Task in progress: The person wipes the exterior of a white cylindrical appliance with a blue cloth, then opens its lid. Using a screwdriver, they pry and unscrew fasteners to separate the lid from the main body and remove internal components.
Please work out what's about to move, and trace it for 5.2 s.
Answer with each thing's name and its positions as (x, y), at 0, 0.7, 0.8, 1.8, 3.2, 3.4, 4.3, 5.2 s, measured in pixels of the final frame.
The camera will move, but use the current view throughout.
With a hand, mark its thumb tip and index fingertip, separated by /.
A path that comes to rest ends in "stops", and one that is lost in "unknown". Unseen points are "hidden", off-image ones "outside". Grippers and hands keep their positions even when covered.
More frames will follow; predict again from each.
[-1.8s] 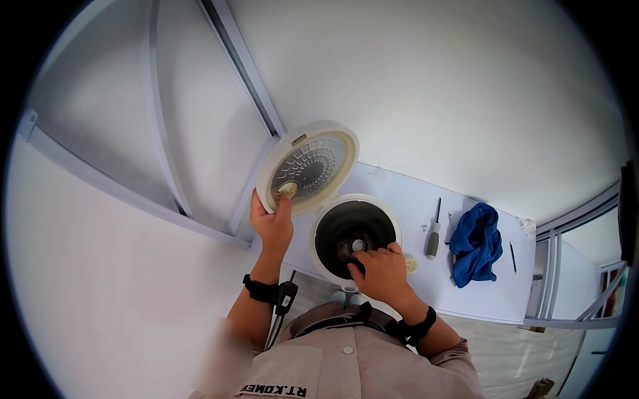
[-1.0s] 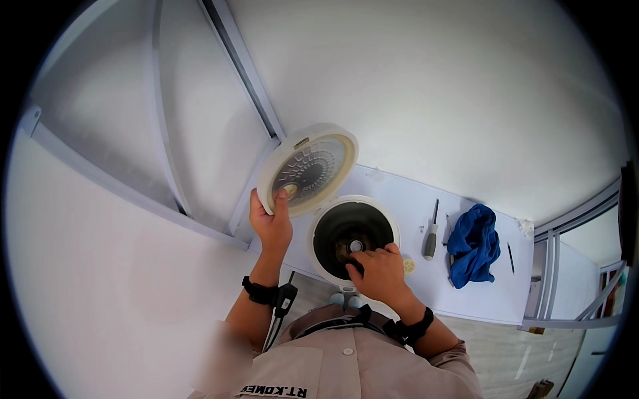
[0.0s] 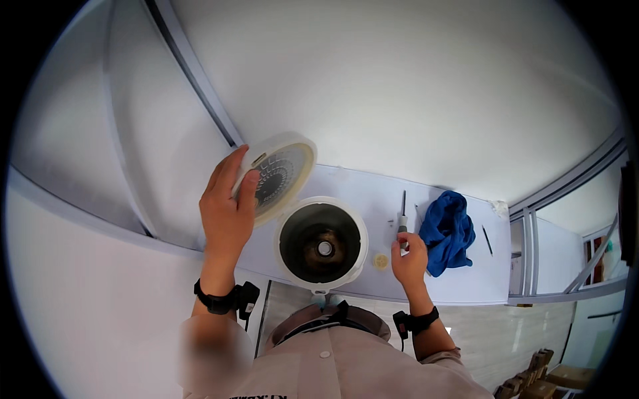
gray-handled flathead screwdriver: hidden hidden hidden (426, 223) (329, 226) (325, 221) (321, 187) (316, 225)
left hand: (255, 169)/(245, 147) (253, 173)/(245, 149) (253, 173)/(244, 149) (255, 167)/(244, 148) (247, 165)/(233, 144) (251, 166)/(236, 144) (258, 170)/(244, 144) (279, 178)/(262, 149)
right hand: (396, 244)/(400, 237) (390, 232)/(408, 227) (397, 228)/(412, 225) (434, 213)/(436, 212) (319, 250)/(318, 210) (313, 246)/(309, 205) (324, 214)/(307, 187) (324, 239)/(312, 209)

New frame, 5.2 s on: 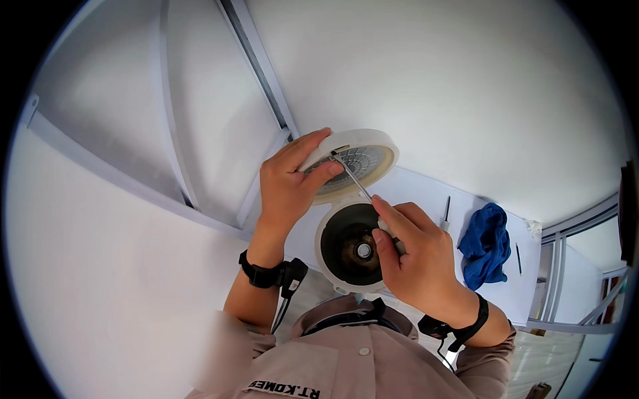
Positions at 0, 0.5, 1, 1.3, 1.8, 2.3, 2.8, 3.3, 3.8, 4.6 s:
round white rice cooker lid: (348, 165) (347, 164) (350, 168) (351, 165) (352, 196) (346, 197) (347, 195) (349, 194) (352, 186) (353, 190)
gray-handled flathead screwdriver: (381, 217) (392, 211) (401, 194) (410, 197) (415, 221) (401, 216) (407, 215) (407, 207) (411, 211) (408, 204)
left hand: (340, 165)/(326, 133) (338, 164)/(326, 130) (342, 167)/(331, 134) (370, 178)/(349, 147) (375, 217)/(351, 180) (379, 217)/(332, 179) (382, 209)/(334, 176) (382, 206)/(340, 174) (387, 202)/(343, 167) (386, 205)/(347, 172)
right hand: (382, 233)/(375, 201) (395, 227)/(384, 198) (405, 208)/(389, 181) (410, 209)/(397, 186) (407, 227)/(400, 213) (408, 227)/(383, 210) (412, 220)/(387, 204) (416, 213)/(388, 199) (422, 220)/(392, 195) (424, 216)/(390, 194)

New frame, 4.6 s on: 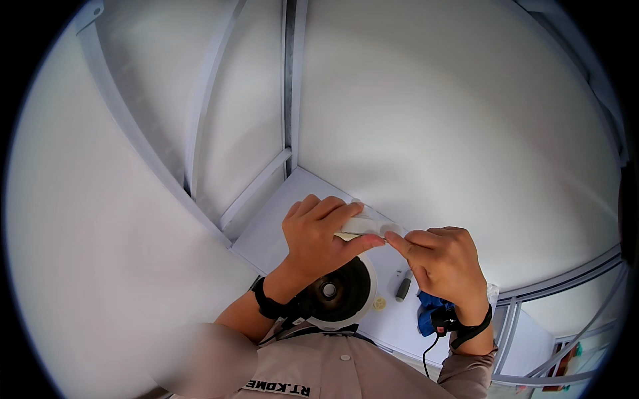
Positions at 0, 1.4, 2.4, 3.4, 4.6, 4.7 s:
round white rice cooker lid: (357, 224) (363, 230) (376, 220) (371, 216) (375, 218) (376, 218)
gray-handled flathead screwdriver: (401, 246) (408, 263) (405, 268) (400, 252) (403, 286) (403, 285)
left hand: (383, 243)/(356, 207) (388, 253)/(363, 208) (386, 245)/(372, 200) (373, 222)/(364, 185) (371, 222)/(377, 196) (372, 224)/(379, 199)
right hand: (412, 259)/(391, 235) (417, 281)/(399, 251) (397, 281)/(405, 252) (397, 280)/(402, 240) (369, 303)/(399, 277) (367, 305)/(398, 277)

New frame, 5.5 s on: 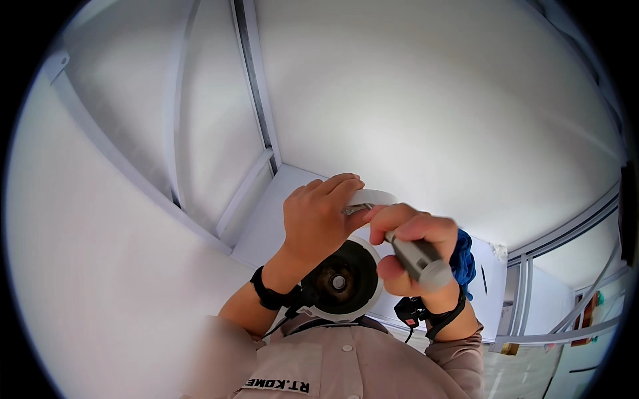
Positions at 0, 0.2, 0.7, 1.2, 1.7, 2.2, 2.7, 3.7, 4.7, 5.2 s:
round white rice cooker lid: (355, 202) (356, 204) (354, 201) (355, 204) (358, 207) (353, 206) (366, 213) (370, 215) (373, 211) (375, 210)
gray-handled flathead screwdriver: (393, 237) (390, 247) (395, 220) (388, 270) (405, 238) (390, 268) (406, 273) (408, 279) (396, 282) (396, 282)
left hand: (359, 206)/(354, 187) (358, 207)/(355, 188) (368, 209)/(351, 185) (365, 212)/(354, 187) (367, 219)/(354, 191) (368, 214)/(349, 188) (368, 225)/(366, 194) (364, 228)/(377, 204) (367, 220)/(371, 201) (362, 215)/(365, 198)
right hand: (355, 284)/(389, 237) (354, 294)/(389, 247) (366, 260)/(400, 206) (363, 315)/(397, 280) (390, 293)/(411, 232) (380, 321)/(399, 274) (385, 333)/(412, 284) (391, 338)/(426, 296) (377, 329)/(407, 306) (377, 325)/(399, 310)

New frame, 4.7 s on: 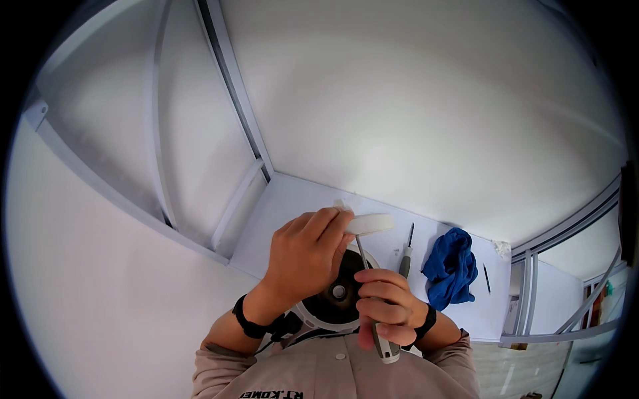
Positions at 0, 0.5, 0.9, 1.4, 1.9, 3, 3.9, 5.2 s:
gray-handled flathead screwdriver: (373, 298) (376, 297) (421, 299) (423, 271) (422, 270) (439, 231) (399, 303) (429, 201)
left hand: (346, 234)/(348, 215) (340, 230)/(342, 212) (336, 223)/(337, 206) (336, 224)/(337, 207) (339, 224)/(338, 205) (342, 239)/(343, 220) (366, 251)/(346, 225) (347, 239)/(345, 223)
right hand: (354, 345)/(383, 324) (357, 340)/(377, 327) (405, 354)/(424, 338) (424, 309)/(446, 301) (423, 308)/(438, 304) (445, 240)/(462, 225) (377, 338)/(394, 328) (426, 204)/(436, 184)

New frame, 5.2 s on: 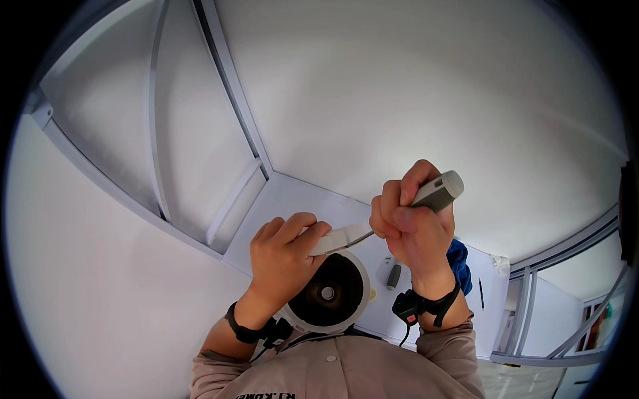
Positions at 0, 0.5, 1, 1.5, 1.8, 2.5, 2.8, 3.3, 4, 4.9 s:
round white rice cooker lid: (326, 241) (326, 240) (328, 235) (324, 240) (327, 238) (322, 239) (324, 241) (323, 237) (322, 250) (297, 248)
gray-handled flathead screwdriver: (401, 213) (394, 201) (394, 206) (396, 261) (354, 306) (372, 271) (389, 229) (350, 300) (404, 222) (348, 252)
left hand: (325, 245)/(322, 229) (321, 247)/(322, 230) (320, 250)/(326, 249) (319, 252)/(329, 249) (321, 252)/(332, 246) (318, 254)/(329, 246) (317, 249)/(326, 247) (314, 254)/(330, 250) (318, 257)/(329, 259) (287, 258)/(295, 261)
right hand: (398, 216)/(409, 196) (391, 202)/(397, 183) (384, 204)/(392, 187) (370, 271)/(389, 256) (317, 328)/(336, 320) (340, 285)/(354, 275) (372, 233)/(385, 222) (320, 320)/(334, 316) (389, 223)/(396, 219) (331, 256)/(325, 237)

